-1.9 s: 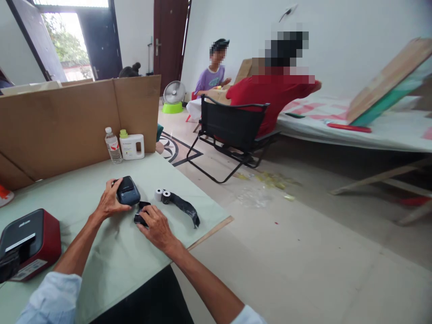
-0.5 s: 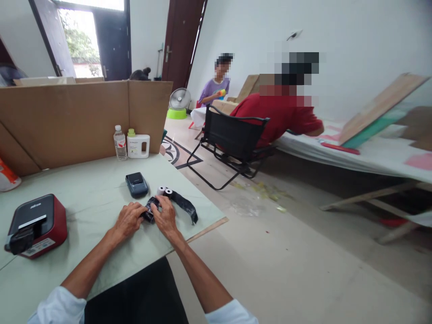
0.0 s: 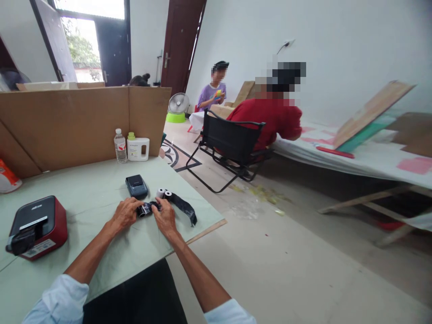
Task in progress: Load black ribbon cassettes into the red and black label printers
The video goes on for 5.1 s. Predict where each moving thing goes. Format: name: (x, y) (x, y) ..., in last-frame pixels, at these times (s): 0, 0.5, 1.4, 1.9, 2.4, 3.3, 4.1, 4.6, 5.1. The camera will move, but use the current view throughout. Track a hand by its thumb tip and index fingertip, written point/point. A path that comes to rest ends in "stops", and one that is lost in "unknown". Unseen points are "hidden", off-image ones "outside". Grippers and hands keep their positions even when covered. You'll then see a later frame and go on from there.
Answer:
red and black label printer: (37, 228) (37, 228) (41, 231) (58, 223) (102, 223) stops
long black ribbon with white spools: (24, 240) (24, 240) (29, 242) (52, 236) (99, 238) (98, 240) (93, 241) (94, 239) (96, 239)
left hand: (133, 213)/(145, 205) (139, 226)/(143, 209) (26, 243)/(26, 233) (52, 242)/(38, 225) (96, 251)/(81, 223) (86, 250)/(85, 232) (81, 250)/(83, 236) (85, 249)/(82, 235) (89, 250)/(83, 236)
right hand: (155, 205)/(153, 198) (157, 207)/(153, 202) (55, 268)/(64, 222) (64, 258)/(75, 214) (107, 249)/(113, 221) (110, 244)/(107, 216) (107, 240)/(99, 227) (104, 227)/(94, 227) (105, 228)/(95, 223)

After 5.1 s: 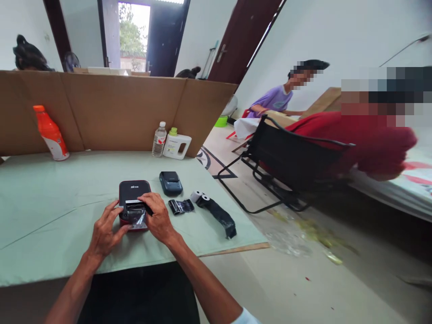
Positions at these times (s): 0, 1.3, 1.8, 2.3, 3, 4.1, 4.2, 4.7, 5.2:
long black ribbon with white spools: (134, 214) (136, 217) (136, 217) (136, 216) (130, 211) (132, 209) (132, 208) (133, 205) (137, 199)
left hand: (126, 222)/(124, 209) (125, 222)/(125, 209) (126, 222)/(125, 210) (126, 222)/(125, 209) (116, 203)/(121, 200) (122, 196)/(126, 180) (121, 195)/(126, 179) (125, 193)/(127, 178) (123, 196)/(129, 179)
right hand: (143, 207)/(135, 200) (144, 208)/(135, 205) (144, 207)/(136, 205) (145, 207)/(135, 205) (143, 204)/(134, 202) (140, 203)/(132, 203) (141, 202)/(133, 203) (137, 197)/(135, 202) (137, 201)/(136, 205)

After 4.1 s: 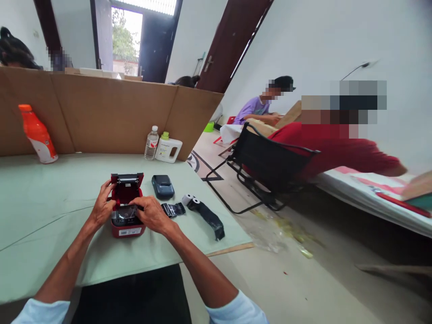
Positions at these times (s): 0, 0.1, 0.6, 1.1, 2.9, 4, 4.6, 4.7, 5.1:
red and black label printer: (127, 209) (127, 208) (129, 208) (131, 205) (173, 189) stops
long black ribbon with white spools: (125, 215) (125, 215) (126, 211) (130, 206) (211, 225) (208, 186) (213, 203) (213, 207) (214, 211)
right hand: (133, 209)/(126, 209) (134, 208)/(126, 210) (131, 202)/(128, 208) (130, 207)/(129, 212) (223, 217)/(207, 214) (221, 192)/(219, 196) (230, 212)/(228, 218) (231, 216)/(227, 220) (236, 228)/(225, 224)

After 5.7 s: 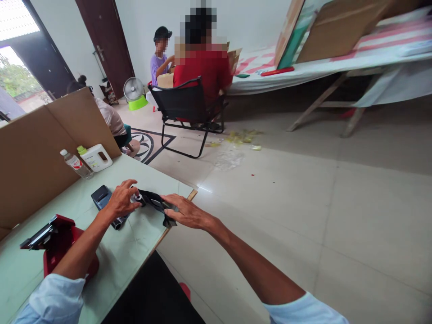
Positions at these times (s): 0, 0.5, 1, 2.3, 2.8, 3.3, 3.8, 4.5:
red and black label printer: (61, 243) (61, 243) (61, 243) (61, 243) (61, 243) (61, 243) (40, 290) (23, 305)
long black ribbon with white spools: (150, 203) (152, 207) (145, 222) (85, 271) (88, 270) (88, 271) (85, 268) (83, 286)
long black ribbon with white spools: (155, 200) (154, 199) (149, 198) (141, 222) stops
left hand: (138, 204)/(138, 198) (140, 205)/(141, 206) (131, 215)/(132, 208) (48, 287)/(53, 274) (56, 284)/(61, 270) (57, 280)/(63, 267) (45, 261)/(41, 242) (56, 301)/(48, 270)
right hand: (166, 210)/(157, 204) (161, 213)/(154, 196) (162, 208)/(155, 197) (70, 264)/(61, 270) (79, 254)/(71, 262) (74, 257)/(71, 262) (81, 263)/(63, 270) (81, 286)/(62, 287)

